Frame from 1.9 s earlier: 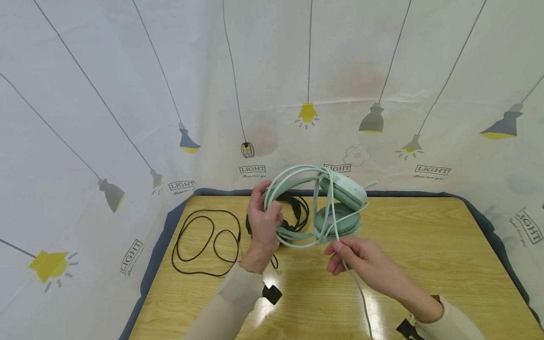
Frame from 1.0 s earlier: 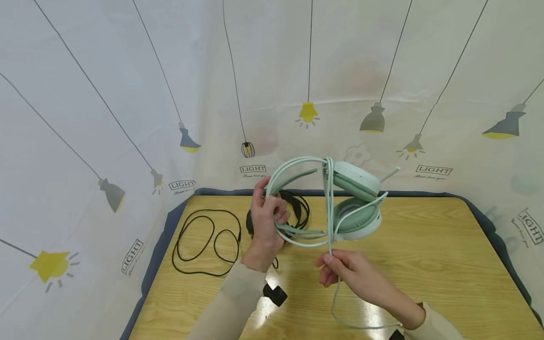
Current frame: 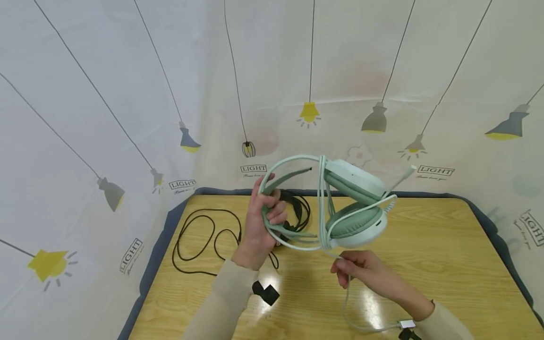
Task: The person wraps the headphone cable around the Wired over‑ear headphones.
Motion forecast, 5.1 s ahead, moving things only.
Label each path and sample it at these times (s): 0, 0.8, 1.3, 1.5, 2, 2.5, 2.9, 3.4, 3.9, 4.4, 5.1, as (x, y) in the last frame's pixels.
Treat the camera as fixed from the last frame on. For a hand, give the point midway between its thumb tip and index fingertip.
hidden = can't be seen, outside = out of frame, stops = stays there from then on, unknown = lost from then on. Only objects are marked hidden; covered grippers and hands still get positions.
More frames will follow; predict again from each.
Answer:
mint green wired over-ear headphones: (328, 203) (329, 211) (336, 232) (341, 245) (341, 266) (336, 268) (334, 270) (331, 263) (329, 259) (327, 256) (326, 247)
left hand: (276, 186) (274, 188) (280, 197) (285, 205) (293, 216) (295, 219) (301, 224) (304, 222) (306, 220) (307, 217) (303, 212)
right hand: (334, 264) (345, 259) unknown

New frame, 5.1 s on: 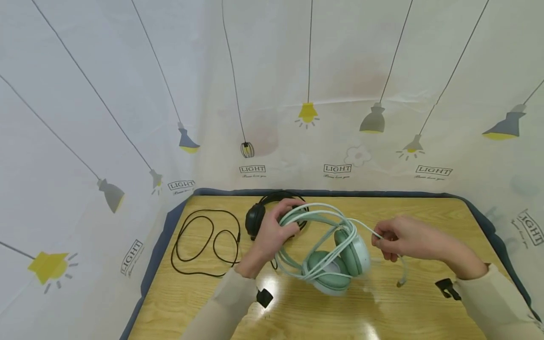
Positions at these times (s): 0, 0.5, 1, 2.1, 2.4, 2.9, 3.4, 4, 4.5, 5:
mint green wired over-ear headphones: (325, 247) (322, 237) (318, 228) (320, 215) (319, 212) (320, 202) (320, 201) (319, 208) (319, 218) (322, 229)
left hand: (301, 213) (296, 207) (291, 204) (282, 198) (279, 196) (274, 191) (274, 190) (275, 194) (277, 201) (283, 209)
right hand: (370, 241) (360, 234) (348, 233) (324, 246) (322, 247) (318, 249) (320, 251) (336, 264) (373, 230) (358, 213)

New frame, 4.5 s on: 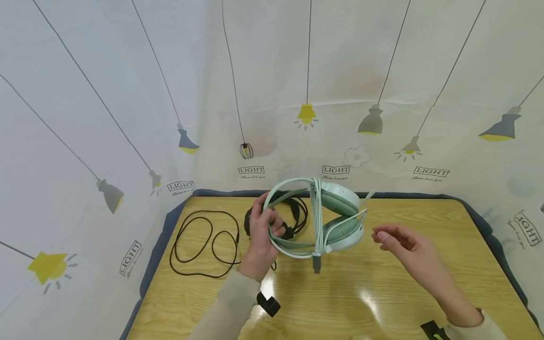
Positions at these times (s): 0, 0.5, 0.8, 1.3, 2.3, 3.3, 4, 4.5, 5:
mint green wired over-ear headphones: (318, 218) (320, 229) (323, 233) (328, 240) (349, 241) (401, 224) (420, 228) (426, 230) (424, 230)
left hand: (276, 201) (282, 209) (286, 212) (292, 214) (299, 214) (269, 217) (258, 221) (255, 222) (244, 221)
right hand: (371, 230) (357, 214) (348, 215) (344, 224) (367, 228) (423, 225) (442, 229) (446, 233) (444, 239)

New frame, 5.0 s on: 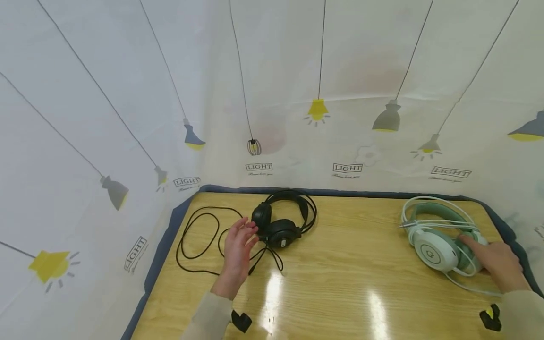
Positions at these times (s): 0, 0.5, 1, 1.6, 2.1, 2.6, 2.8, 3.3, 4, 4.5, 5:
black wired over-ear headphones: (284, 219) (284, 219) (284, 219) (284, 219) (284, 219) (284, 219) (283, 219) (282, 218) (295, 201) (308, 192) (319, 192)
left hand: (251, 220) (244, 219) (241, 217) (249, 205) (255, 197) (261, 205) (262, 207) (261, 205) (266, 196) (277, 197) (285, 204)
right hand: (462, 244) (458, 243) (477, 234) (474, 221) (437, 225) (423, 230) (423, 230) (424, 231) (389, 229) (352, 222) (343, 211)

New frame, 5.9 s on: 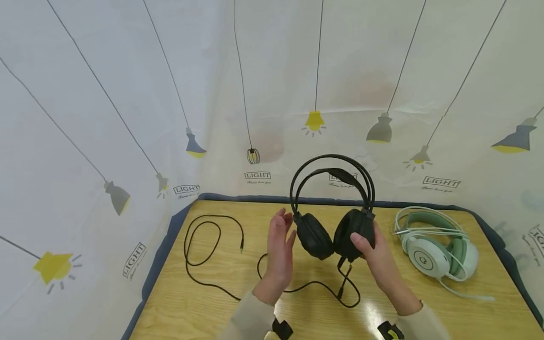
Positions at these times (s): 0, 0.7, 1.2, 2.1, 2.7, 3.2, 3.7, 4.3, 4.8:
black wired over-ear headphones: (333, 210) (335, 232) (333, 248) (333, 258) (330, 258) (334, 250) (333, 249) (321, 232) (311, 221)
left hand: (283, 210) (301, 190) (309, 208) (305, 220) (305, 224) (307, 220) (300, 216) (282, 205) (268, 200)
right hand: (352, 222) (360, 226) (360, 234) (358, 239) (354, 240) (357, 232) (357, 231) (384, 221) (405, 217)

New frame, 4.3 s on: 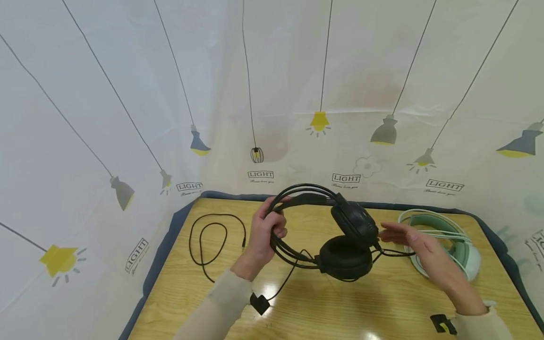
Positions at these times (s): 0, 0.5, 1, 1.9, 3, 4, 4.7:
black wired over-ear headphones: (325, 232) (314, 221) (303, 210) (311, 205) (286, 190) (310, 210) (311, 224)
left hand: (286, 204) (272, 200) (260, 196) (264, 200) (250, 190) (283, 200) (288, 206)
right hand: (387, 223) (409, 219) unknown

